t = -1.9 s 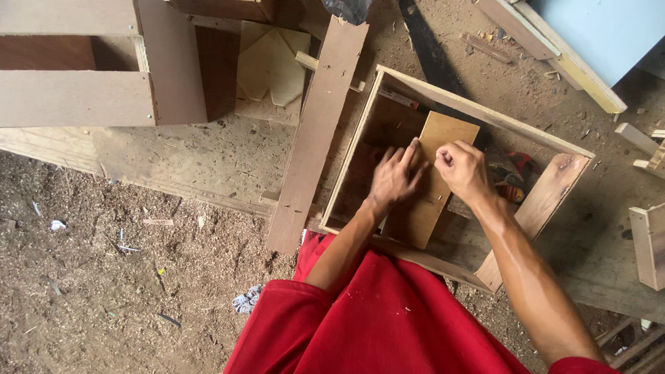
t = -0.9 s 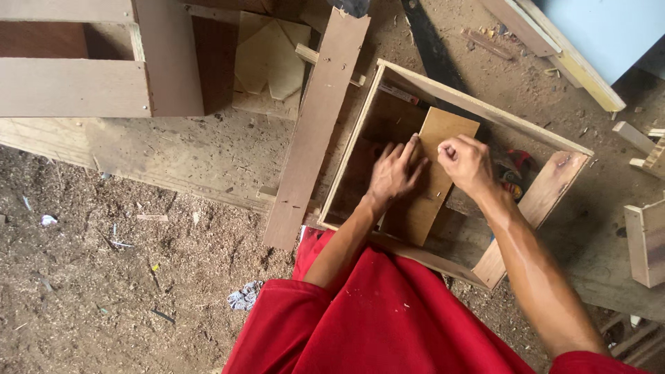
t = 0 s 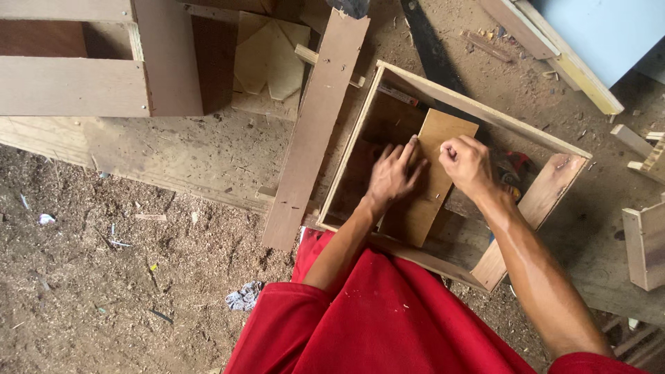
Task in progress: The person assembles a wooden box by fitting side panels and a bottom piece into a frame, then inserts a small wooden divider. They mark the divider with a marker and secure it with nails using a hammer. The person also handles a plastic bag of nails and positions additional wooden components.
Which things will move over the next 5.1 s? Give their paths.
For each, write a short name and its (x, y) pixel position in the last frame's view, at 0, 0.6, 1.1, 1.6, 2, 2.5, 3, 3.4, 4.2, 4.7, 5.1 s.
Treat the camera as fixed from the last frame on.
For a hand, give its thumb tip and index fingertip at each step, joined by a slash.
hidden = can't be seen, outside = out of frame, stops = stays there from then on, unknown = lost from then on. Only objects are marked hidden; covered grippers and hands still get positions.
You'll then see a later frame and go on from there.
wooden box frame: (447, 177) (447, 177) (447, 177) (447, 177) (447, 177) (447, 177) (447, 177) (447, 177) (470, 194) (430, 216) (422, 223)
small wooden divider panel: (428, 179) (427, 178) (429, 180) (434, 177) (435, 177) (433, 175) (428, 175) (432, 175) (433, 179) (414, 212) (401, 212)
red claw hammer: (516, 160) (516, 160) (516, 160) (516, 160) (516, 160) (516, 160) (516, 160) (516, 160) (516, 160) (516, 160) (539, 210)
left hand: (426, 163)/(416, 133) (426, 162)/(416, 134) (425, 162)/(415, 134) (427, 162)/(417, 132) (426, 160)/(417, 131) (428, 161)/(417, 132) (427, 161)/(417, 132) (428, 161)/(418, 132) (423, 168)/(444, 150) (419, 203)/(413, 152) (409, 206)/(396, 154)
right hand: (442, 151)/(445, 152) (439, 153)/(440, 151) (445, 149)/(447, 149) (446, 148)/(447, 150) (445, 145)/(446, 147) (446, 147)/(449, 147) (450, 143)/(451, 145) (445, 145)/(448, 146) (518, 204)/(543, 189) (489, 229)/(495, 225) (493, 224)/(505, 219)

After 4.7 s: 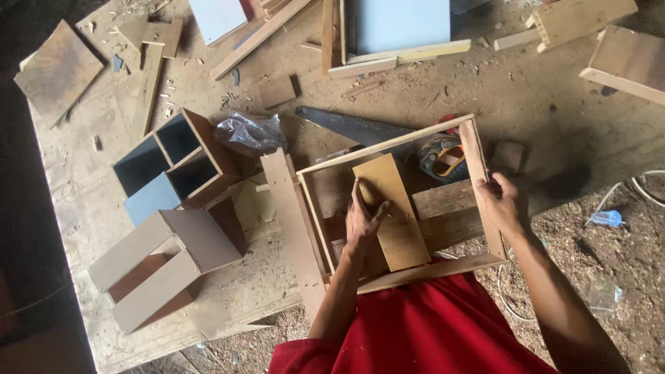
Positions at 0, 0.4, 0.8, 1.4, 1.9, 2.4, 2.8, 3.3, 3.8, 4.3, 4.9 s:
wooden box frame: (397, 205) (393, 213) (386, 209) (381, 203) (383, 206) (405, 186) (490, 135) (487, 127) (533, 138) (507, 148) (495, 144)
small wooden divider panel: (392, 212) (384, 219) (376, 217) (373, 212) (374, 213) (401, 204) (453, 151) (477, 140) hidden hidden hidden
hand saw: (374, 131) (374, 131) (374, 131) (374, 131) (445, 101) (424, 87) stops
red claw hammer: (451, 123) (463, 139) (462, 134) (482, 73) stops
left hand: (388, 203)/(354, 177) (383, 211)/(347, 187) (373, 205)/(345, 191) (367, 201)/(350, 198) (370, 204)/(348, 200) (380, 190)/(366, 179) (412, 135)/(394, 119) (379, 155)/(349, 151) (447, 212)/(400, 146) (411, 211)/(379, 166) (391, 214)/(361, 173)
right hand: (483, 181)/(490, 175) (483, 176)/(490, 165) (497, 164)/(497, 148) (454, 149)/(451, 138) (506, 142)/(515, 116) (526, 151)/(501, 151) (643, 125)/(617, 113) (627, 83)/(594, 111) (433, 140)/(482, 146) outside outside/(562, 56)

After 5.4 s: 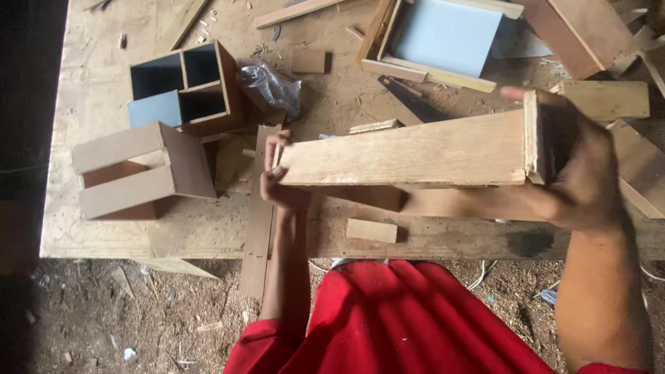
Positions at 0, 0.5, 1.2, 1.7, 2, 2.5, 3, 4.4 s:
wooden box frame: (410, 161) (473, 177) (424, 180) (416, 171) (389, 155) (373, 137) (382, 141) (382, 141)
clear plastic bag of nails: (270, 87) (270, 87) (270, 87) (270, 87) (270, 87) (299, 116) (325, 87) (343, 112)
left hand: (281, 171)/(285, 147) (316, 176)/(320, 165) (294, 173)/(309, 152) (312, 163)/(320, 146) (319, 158)/(328, 145) (323, 136)/(337, 128) (325, 103)/(321, 101) (341, 125)/(338, 132)
right hand: (503, 180)/(513, 92) (374, 182)/(347, 127) (323, 213)/(319, 141) (342, 110)/(344, 101) (322, 95)/(319, 85) (334, 127)/(325, 126) (341, 125)/(332, 121) (365, 124)/(367, 126)

